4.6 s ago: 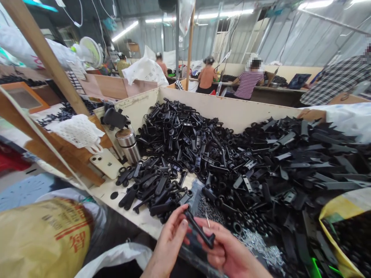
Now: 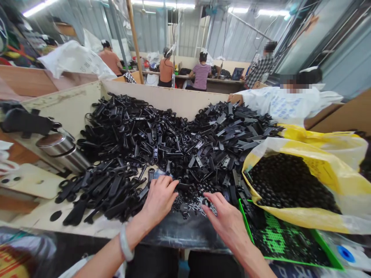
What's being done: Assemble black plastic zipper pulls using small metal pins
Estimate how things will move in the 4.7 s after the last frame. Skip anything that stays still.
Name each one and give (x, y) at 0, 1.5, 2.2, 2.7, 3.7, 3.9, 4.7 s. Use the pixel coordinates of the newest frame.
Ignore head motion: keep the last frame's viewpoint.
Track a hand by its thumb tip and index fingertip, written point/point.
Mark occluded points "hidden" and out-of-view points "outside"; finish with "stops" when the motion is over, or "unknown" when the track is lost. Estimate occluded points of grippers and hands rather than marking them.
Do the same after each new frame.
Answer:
black plastic pull with ring end: hidden (186, 225) (176, 232) (166, 236) (167, 237) (167, 238) (164, 241)
black plastic pull with round socket: hidden hidden hidden hidden (208, 214) (195, 231) (196, 226)
left hand: (174, 190)/(178, 183) (174, 194)/(179, 199) (180, 235)/(175, 225) (171, 236)/(172, 237) (164, 221)/(175, 223) (168, 222)/(175, 223) (164, 227)/(171, 227)
right hand: (205, 203)/(203, 196) (199, 218)/(197, 222) (182, 223)/(177, 222) (187, 229)/(182, 216) (208, 215)/(205, 209) (194, 227)/(189, 221) (194, 221)/(189, 217)

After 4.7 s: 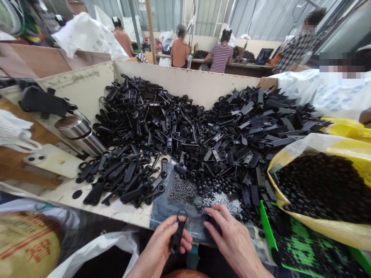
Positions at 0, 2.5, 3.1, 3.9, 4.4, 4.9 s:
black plastic pull with ring end: (178, 232) (176, 239) (177, 231) (173, 241) stops
black plastic pull with round socket: (212, 222) hidden (196, 224) (193, 229) (192, 227) (192, 224)
left hand: (179, 220)/(185, 219) (177, 220)/(188, 220) (187, 222)/(189, 221) (177, 219)/(186, 221) stops

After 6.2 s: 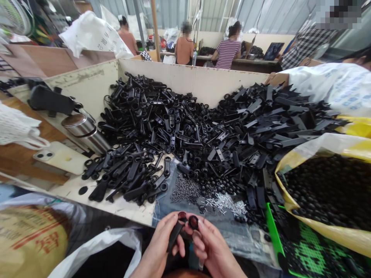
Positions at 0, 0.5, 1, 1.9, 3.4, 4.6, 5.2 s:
black plastic pull with ring end: (176, 232) (176, 230) (176, 230) (175, 232) (176, 231) (184, 243) (185, 244)
left hand: (179, 212)/(185, 216) (180, 210)/(186, 222) (179, 210)/(185, 219) (175, 212)/(180, 215) (177, 212)/(181, 216) (187, 227)/(192, 222) (190, 232)/(195, 224)
right hand: (198, 221)/(187, 217) (198, 221)/(187, 217) (197, 223)/(187, 217) (197, 224)/(188, 217) (197, 226)/(188, 218) (195, 234)/(191, 221) (195, 235)/(191, 223)

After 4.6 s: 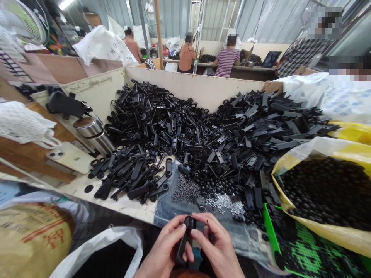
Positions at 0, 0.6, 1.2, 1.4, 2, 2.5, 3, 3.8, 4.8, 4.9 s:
black plastic pull with ring end: (184, 239) (185, 239) (184, 239) (184, 239) (184, 240) (186, 238) (185, 236) (180, 244) (188, 229) (187, 229)
left hand: (187, 222)/(192, 220) (190, 228)/(195, 222) (187, 228)/(194, 223) (186, 227)/(191, 221) (186, 227)/(191, 223) (189, 227)/(192, 234) (190, 225)/(194, 238) (189, 227)/(193, 227) (200, 233)/(194, 232) (199, 233)/(194, 231)
right hand: (195, 230)/(191, 218) (195, 231)/(191, 219) (196, 231)/(191, 220) (197, 231)/(191, 220) (198, 233)/(189, 221) (197, 238)/(186, 226) (193, 231)/(184, 226) (191, 225)/(183, 225) (196, 216)/(189, 215) (196, 216)/(189, 215)

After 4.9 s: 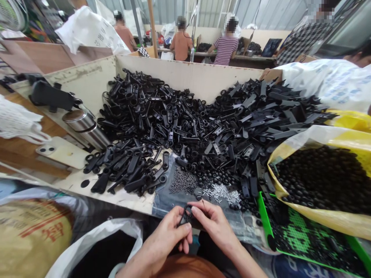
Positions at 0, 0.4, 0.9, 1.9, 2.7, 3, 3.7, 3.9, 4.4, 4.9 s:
black plastic pull with ring end: (184, 219) (177, 237) (196, 202) (171, 208) (165, 196) (163, 197) (175, 208) (175, 210) (181, 215) (186, 219)
black plastic pull with round socket: hidden hidden hidden (200, 212) (203, 213) hidden hidden hidden (211, 218) (215, 216)
left hand: (196, 221)/(191, 220) (190, 245)/(186, 242) (192, 205)/(197, 207) (184, 200)/(180, 212) (166, 195)/(168, 193) (172, 194)/(170, 201) (189, 204)/(187, 213) (191, 206)/(188, 214) (195, 205)/(188, 213) (195, 222)/(195, 213)
right hand: (193, 206)/(186, 205) (194, 224)/(189, 220) (207, 196)/(205, 202) (185, 207)/(182, 206) (193, 206)/(190, 210) (193, 204)/(190, 208) (192, 208)/(188, 210) (191, 211)/(187, 213) (197, 212)/(192, 211) (201, 210)/(198, 211)

